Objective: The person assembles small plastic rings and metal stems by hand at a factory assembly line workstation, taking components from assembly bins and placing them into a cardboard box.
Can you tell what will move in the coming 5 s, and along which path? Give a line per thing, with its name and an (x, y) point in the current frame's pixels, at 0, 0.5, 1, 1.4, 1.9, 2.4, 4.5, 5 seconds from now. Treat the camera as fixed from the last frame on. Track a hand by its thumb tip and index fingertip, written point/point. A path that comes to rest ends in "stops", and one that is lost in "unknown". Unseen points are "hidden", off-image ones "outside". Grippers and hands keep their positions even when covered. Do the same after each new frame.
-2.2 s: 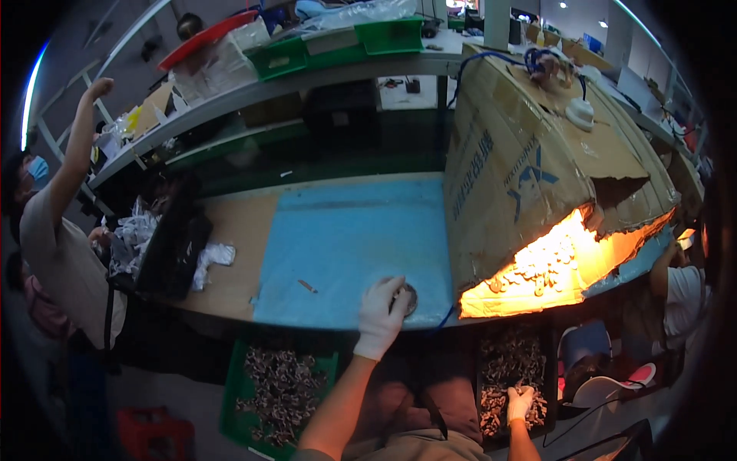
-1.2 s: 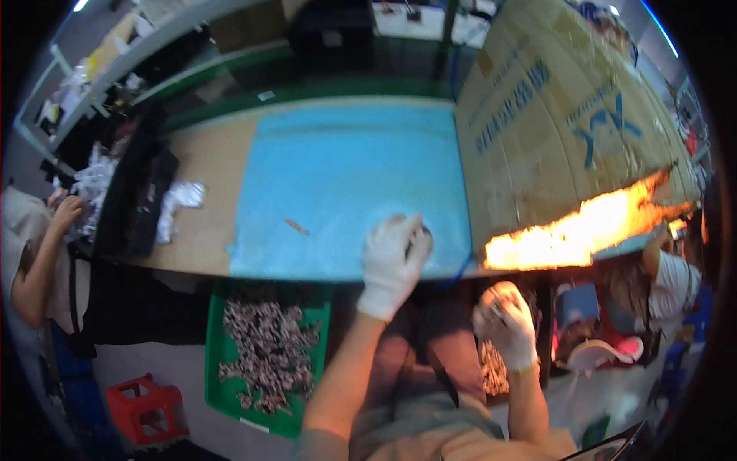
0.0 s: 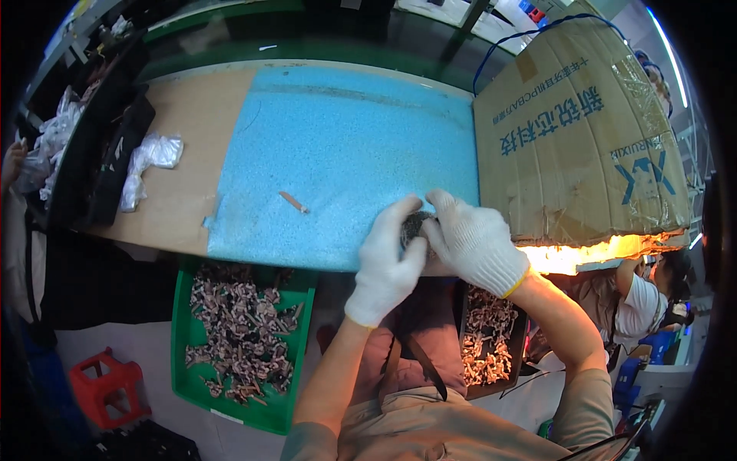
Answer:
small brown jointed stem piece: (421, 219) (429, 213) (437, 206) (394, 294) hidden hidden hidden hidden
left hand: (426, 238)/(412, 203) (445, 203)/(447, 191) (447, 202)/(436, 180) (399, 297)/(403, 277) (244, 373)/(227, 358) (361, 207)/(369, 174) (374, 201)/(382, 178) (363, 208)/(372, 183)
right hand: (436, 226)/(443, 204) (432, 237)/(439, 224) (447, 213)/(454, 192) (397, 284)/(396, 257) (378, 336)/(377, 318) (434, 339)/(426, 330) (549, 171)/(546, 171) (549, 215)/(539, 216)

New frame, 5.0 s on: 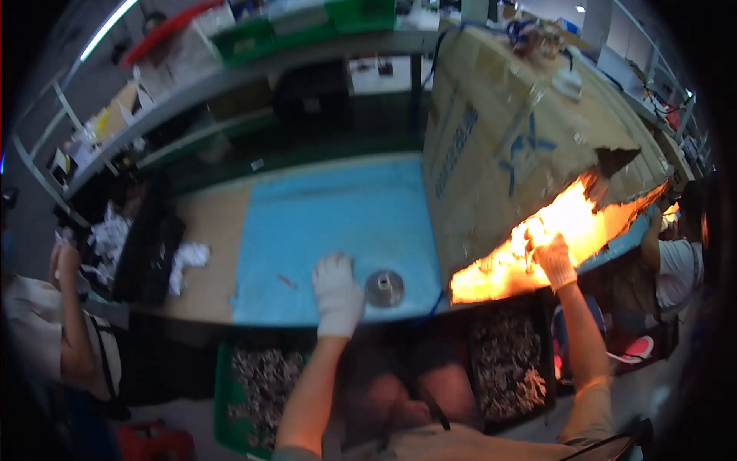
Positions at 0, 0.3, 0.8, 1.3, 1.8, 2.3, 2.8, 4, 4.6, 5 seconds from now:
small tan plastic ring: hidden hidden (381, 277) hidden hidden hidden (385, 276) hidden (383, 306) hidden
small brown jointed stem piece: hidden hidden hidden hidden hidden (526, 368) (410, 268) (382, 271) (394, 284) (382, 389)
left hand: (346, 277)/(348, 256) (347, 266)/(349, 250) (348, 270)/(349, 256) (369, 280)/(362, 264) (356, 272)/(352, 255) (383, 286)/(377, 272) (389, 283)/(379, 260) (387, 256)/(376, 238) (372, 312)/(388, 306) (376, 396)/(370, 379)
right hand: (520, 233)/(512, 237) (406, 286)/(403, 280) (384, 271)/(383, 268) (432, 350)/(434, 337) (504, 365)/(511, 359) (535, 363)/(528, 359) (396, 283)/(400, 273) (394, 283)/(397, 270) (386, 290)/(387, 282) (376, 364)/(379, 387)

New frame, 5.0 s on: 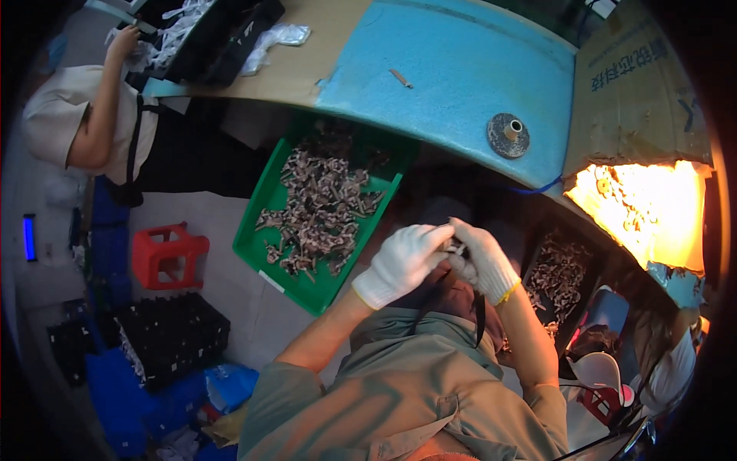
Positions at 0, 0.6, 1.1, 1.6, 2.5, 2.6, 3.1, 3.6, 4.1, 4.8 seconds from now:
small tan plastic ring: hidden hidden hidden (604, 202) (536, 146) (533, 144) (490, 118) (492, 120) (500, 125) (512, 132)
left hand: (443, 252)/(449, 228) (385, 193)/(392, 189) (484, 99)/(483, 89) (488, 93)/(487, 84) (510, 130)/(513, 115) (509, 132)/(512, 117) (497, 111)/(494, 93) (496, 119)/(494, 97) (505, 137)/(504, 118) (516, 141)/(516, 124)
right hand: (457, 217)/(448, 243) (507, 254)/(491, 253) (636, 167)/(639, 164) (608, 201)/(599, 206) (531, 163)/(527, 158) (533, 179)/(529, 172) (538, 356)/(540, 356) (516, 304)/(530, 302) (526, 304)/(536, 301) (548, 158)/(548, 153)

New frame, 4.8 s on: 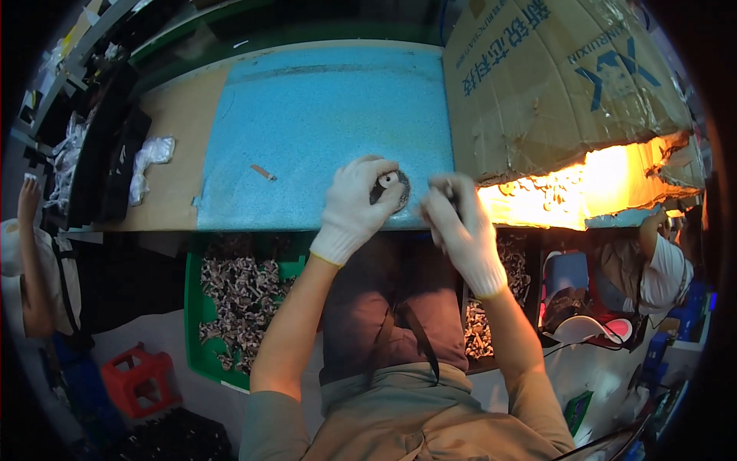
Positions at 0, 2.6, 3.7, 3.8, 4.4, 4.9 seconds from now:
left hand: (396, 188)/(390, 168) (287, 287)/(275, 269) (357, 174)/(362, 158) (360, 177)/(367, 159) (363, 183)/(367, 168) (321, 143)/(321, 129)
right hand: (433, 194)/(433, 185) (529, 165)/(533, 150) (480, 204)/(475, 201) (456, 210)/(451, 205) (387, 177)/(384, 173) (489, 325)/(494, 320)

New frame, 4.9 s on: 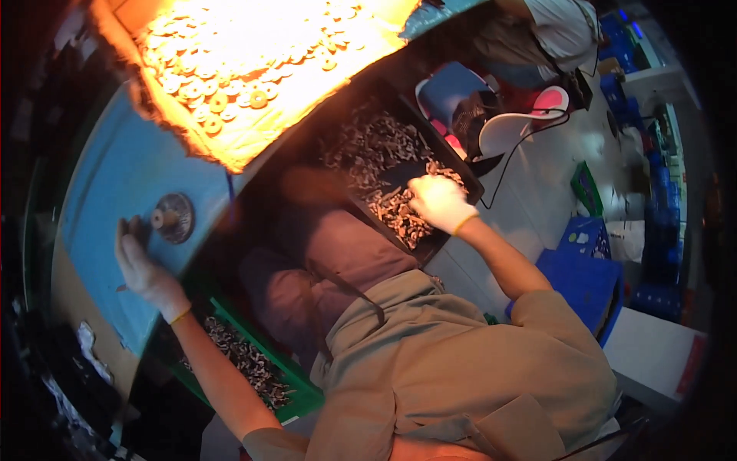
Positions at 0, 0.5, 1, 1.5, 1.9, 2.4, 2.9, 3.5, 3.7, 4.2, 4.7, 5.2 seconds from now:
small tan plastic ring: (158, 218) (158, 218) (158, 218) (158, 218) hidden hidden hidden hidden hidden hidden hidden (283, 265)
small brown jointed stem piece: hidden hidden (399, 187) (163, 180) (168, 171) hidden hidden (246, 242) (320, 213) (336, 243) (306, 254) (291, 259)
left hand: (128, 237)/(126, 222) (139, 236)/(135, 226) (156, 233)/(148, 224) (161, 219)/(157, 207) (147, 208)/(138, 195) (154, 187)/(149, 176) (149, 190)/(146, 183) (260, 271)/(247, 256) (304, 241)/(306, 229) (340, 265)/(318, 242) (287, 268)/(292, 258) (273, 278)/(268, 263)
right hand: (411, 205)/(414, 195) (417, 219)/(427, 211) (401, 182)/(391, 181) (162, 199)/(163, 168) (179, 188)/(165, 167) (201, 209)/(172, 188) (185, 201)/(174, 186) (244, 240)/(251, 262) (324, 217)/(318, 225) (341, 253)/(345, 236) (312, 268)/(327, 253) (286, 244)/(300, 264)

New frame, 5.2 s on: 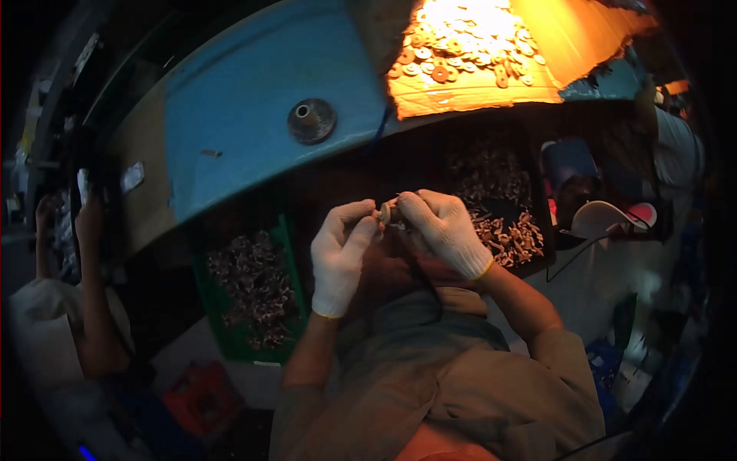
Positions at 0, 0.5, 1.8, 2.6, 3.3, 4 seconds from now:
small tan plastic ring: hidden hidden hidden (307, 119) (297, 122) (289, 124)
left hand: (369, 219)/(370, 204) (342, 244)/(332, 223) (276, 128)/(274, 118) (298, 127)/(297, 110) (284, 132)/(275, 111) (281, 123)/(273, 109)
right hand: (403, 194)/(399, 221) (351, 228)/(360, 240) (449, 1)/(452, 6) (303, 106)/(307, 99) (308, 143)/(307, 129) (481, 226)/(497, 215)

